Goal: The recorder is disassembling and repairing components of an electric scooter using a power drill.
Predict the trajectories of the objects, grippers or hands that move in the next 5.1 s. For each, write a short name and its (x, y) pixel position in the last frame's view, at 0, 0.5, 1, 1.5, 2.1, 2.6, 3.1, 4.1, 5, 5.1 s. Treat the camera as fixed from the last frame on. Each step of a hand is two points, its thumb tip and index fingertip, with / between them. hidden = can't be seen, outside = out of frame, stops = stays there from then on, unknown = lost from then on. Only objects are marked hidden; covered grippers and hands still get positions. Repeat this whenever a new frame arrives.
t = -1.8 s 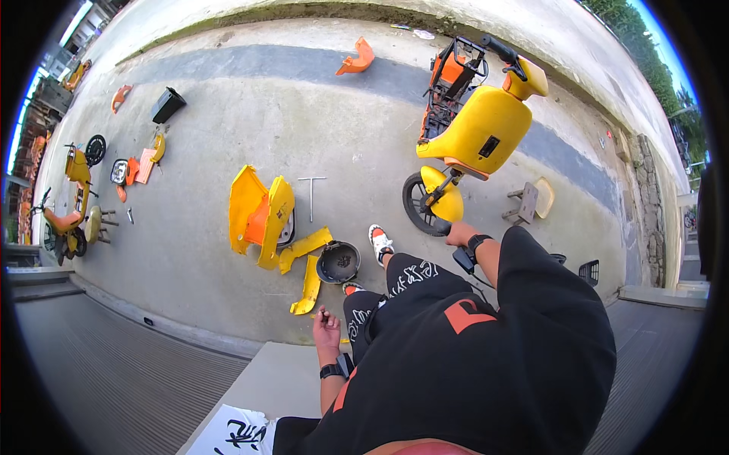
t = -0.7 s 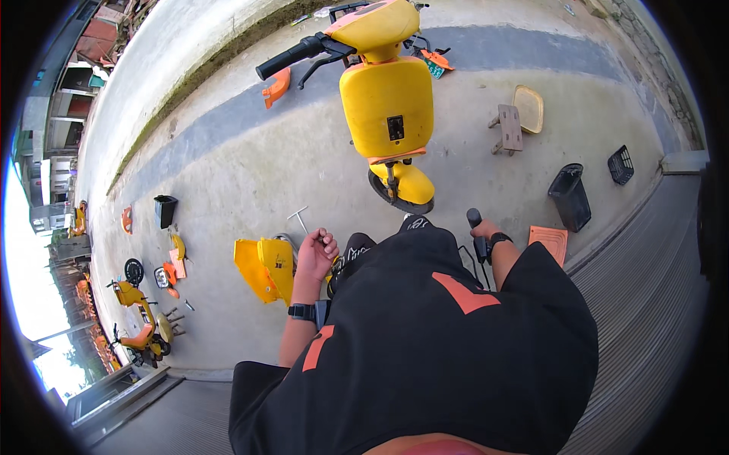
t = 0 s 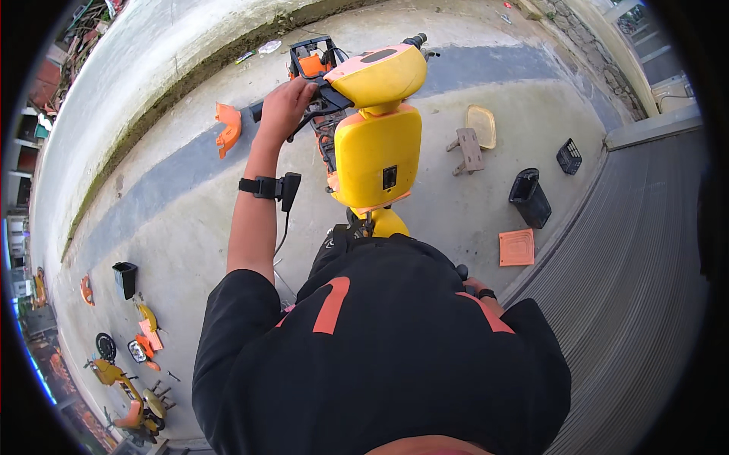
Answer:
blue cordless power drill: (461, 273) (448, 299) (432, 325) (460, 196) (400, 130) (400, 129) (403, 130) (409, 138) (425, 165) (420, 162)
yellow and orange electric scooter: (376, 142) (371, 144) (373, 147) (383, 148) (408, 132) stops
left hand: (313, 81)/(301, 88) (293, 42)/(285, 52) (287, 36)/(283, 52) (305, 57)/(297, 72) (351, 116)/(338, 115) (366, 107)/(340, 104) (370, 108)/(344, 106) (358, 106)/(337, 105) (373, 123)/(380, 124) (376, 121)/(384, 120)
right hand: (455, 287)/(458, 287) (422, 296)/(428, 297) (427, 321)/(429, 321) (460, 217)/(472, 194) (411, 145)/(410, 114) (412, 143)/(412, 113) (413, 145)/(413, 114) (419, 153)/(418, 121) (430, 185)/(433, 144) (426, 184)/(429, 143)

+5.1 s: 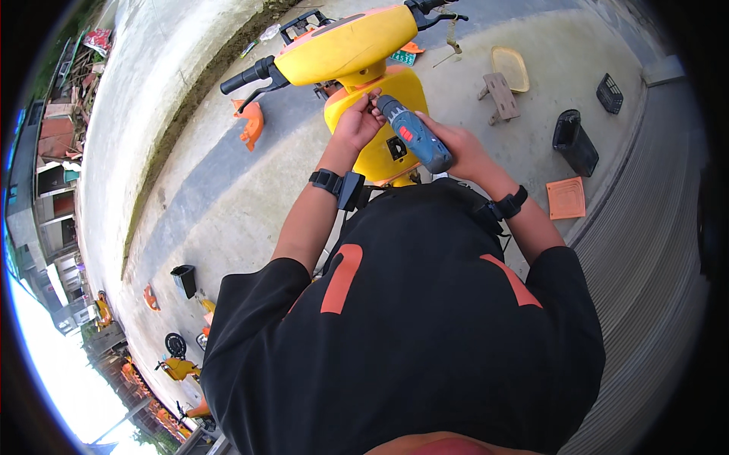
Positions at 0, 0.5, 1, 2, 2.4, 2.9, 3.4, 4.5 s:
blue cordless power drill: (417, 135) (408, 139) (400, 128) (393, 121) stops
left hand: (367, 94)/(377, 91) (363, 93)/(371, 86) (359, 79)/(367, 78) (353, 78)/(364, 77) (352, 76)/(363, 77) (352, 73)/(366, 76) (348, 72)/(360, 75) (359, 72)/(372, 71)
right hand: (430, 159)/(422, 112) (419, 163)/(415, 117) (416, 146)/(408, 105) (411, 138)/(402, 100) (407, 136)/(401, 97) (404, 135)/(401, 95) stops

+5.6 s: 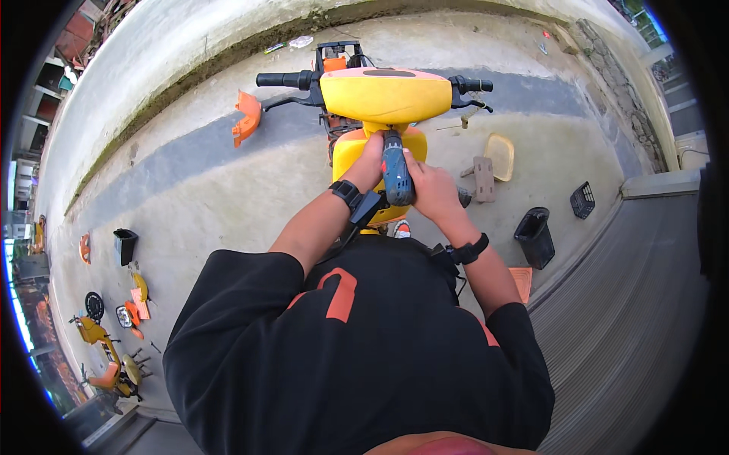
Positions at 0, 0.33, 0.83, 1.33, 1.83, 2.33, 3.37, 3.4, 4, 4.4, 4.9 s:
blue cordless power drill: (396, 171) (402, 169) (403, 166) (401, 164) (400, 169) (400, 164) (407, 206) (416, 216) (471, 350) (487, 304) (507, 211)
yellow and orange electric scooter: (382, 123) (382, 123) (382, 123) (382, 123) (382, 123) (376, 147) (378, 151) (377, 153) (363, 157) stops
left hand: (385, 126)/(396, 129) (386, 124)/(400, 125) (391, 126)/(403, 126) (386, 123)/(400, 122) (354, 141)/(364, 145) (334, 53)/(332, 62) (329, 73)/(326, 85) (328, 78)/(325, 91) (387, 68)/(371, 74) (444, 119)/(432, 128) (358, 69)/(370, 84)
right hand: (413, 185)/(407, 150) (421, 181)/(411, 147) (427, 177)/(411, 148) (418, 180)/(410, 144) (412, 189)/(411, 147) (407, 187)/(410, 141) (421, 225)/(420, 189) (424, 235)/(426, 200) (463, 356)/(463, 358) (482, 303)/(481, 303) (515, 259)/(515, 261)

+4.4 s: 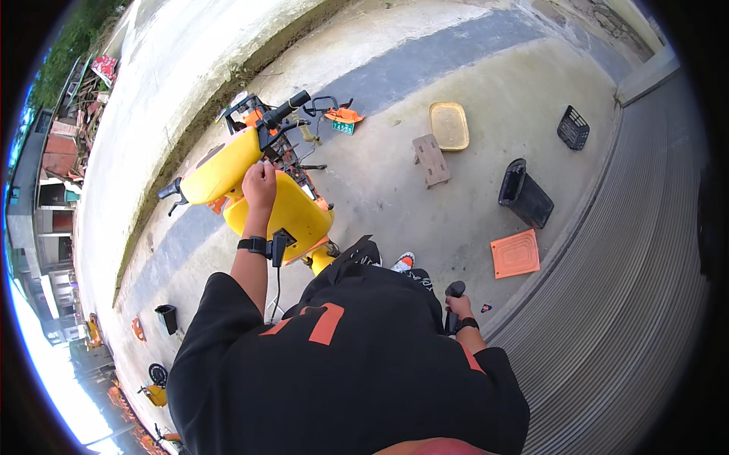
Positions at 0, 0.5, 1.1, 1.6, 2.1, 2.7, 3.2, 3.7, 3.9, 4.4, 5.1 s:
blue cordless power drill: (454, 298) (441, 193) (412, 78) (347, 39) (302, 76) (240, 107) (220, 135) (211, 184) (204, 201) (215, 188) (229, 182)
yellow and orange electric scooter: (268, 205) (268, 205) (268, 205) (268, 205) (268, 205) (263, 206) (259, 201) (265, 195) (271, 190) (257, 186) (247, 176)
left hand: (268, 162)/(265, 174) (191, 168)/(204, 172) (195, 186)/(209, 189) (298, 144)/(309, 147) (306, 114)/(310, 133) (302, 108)/(305, 124) (297, 114)/(303, 121) (328, 110)/(337, 111) (341, 118)/(344, 120) (319, 137)/(322, 132) (303, 140)/(313, 136)
right hand: (447, 299)/(448, 299) (469, 242)/(476, 243) (419, 81)/(424, 78) (350, 39)/(350, 38) (308, 70)/(307, 72) (246, 101)/(246, 101) (222, 127)/(221, 126) (209, 173)/(208, 175) (204, 191)/(204, 190) (218, 182)/(219, 189) (243, 179)/(246, 186)

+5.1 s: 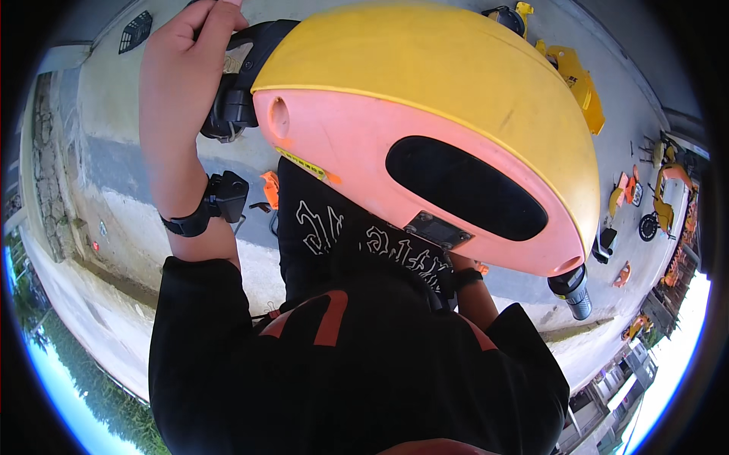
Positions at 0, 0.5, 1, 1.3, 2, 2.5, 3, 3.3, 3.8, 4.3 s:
blue cordless power drill: (454, 242) (436, 219) (440, 262) (428, 282) (427, 255) (422, 246) (425, 239) (440, 248) (445, 247) (437, 236)
yellow and orange electric scooter: (433, 136) (447, 132) (460, 113) stops
left hand: (236, 2)/(229, 25) outside (364, 175)/(373, 162) (394, 139)/(410, 148) (411, 133)/(426, 125) (417, 132)/(432, 128) (426, 145)/(439, 142) (416, 152)/(433, 151) (419, 157)/(436, 153) (428, 156)/(443, 144)
right hand: (434, 231)/(439, 220) (427, 238)/(430, 221) (424, 281)/(433, 262) (415, 295)/(451, 267) (407, 269)/(452, 243) (401, 261)/(452, 238) (401, 253)/(439, 229) (406, 263)/(411, 245) (421, 265)/(422, 237) (417, 248)/(421, 237)

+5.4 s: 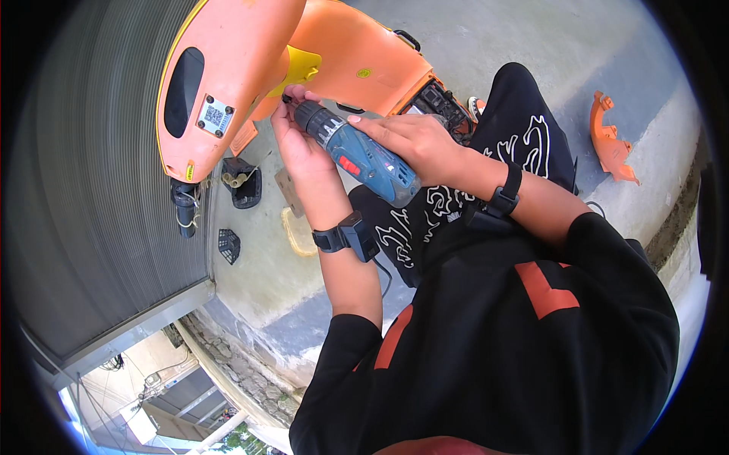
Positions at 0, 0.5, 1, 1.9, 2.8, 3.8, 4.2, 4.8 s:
blue cordless power drill: (359, 154) (345, 149) (337, 148) (333, 153) (331, 152) (337, 147) (346, 139) (350, 136)
left hand: (277, 102)/(288, 90) (262, 103)/(271, 88) (261, 98)/(273, 84) (264, 97)/(272, 85) (264, 97)/(270, 87) (268, 94)/(278, 81) (281, 92)/(288, 82) (278, 90)/(283, 84)
right hand: (383, 164)/(355, 117) (367, 160)/(340, 111) (363, 161)/(336, 112) (357, 160)/(331, 115) (357, 166)/(330, 116) (365, 160)/(336, 111) (373, 145)/(345, 106) (368, 149)/(343, 100)

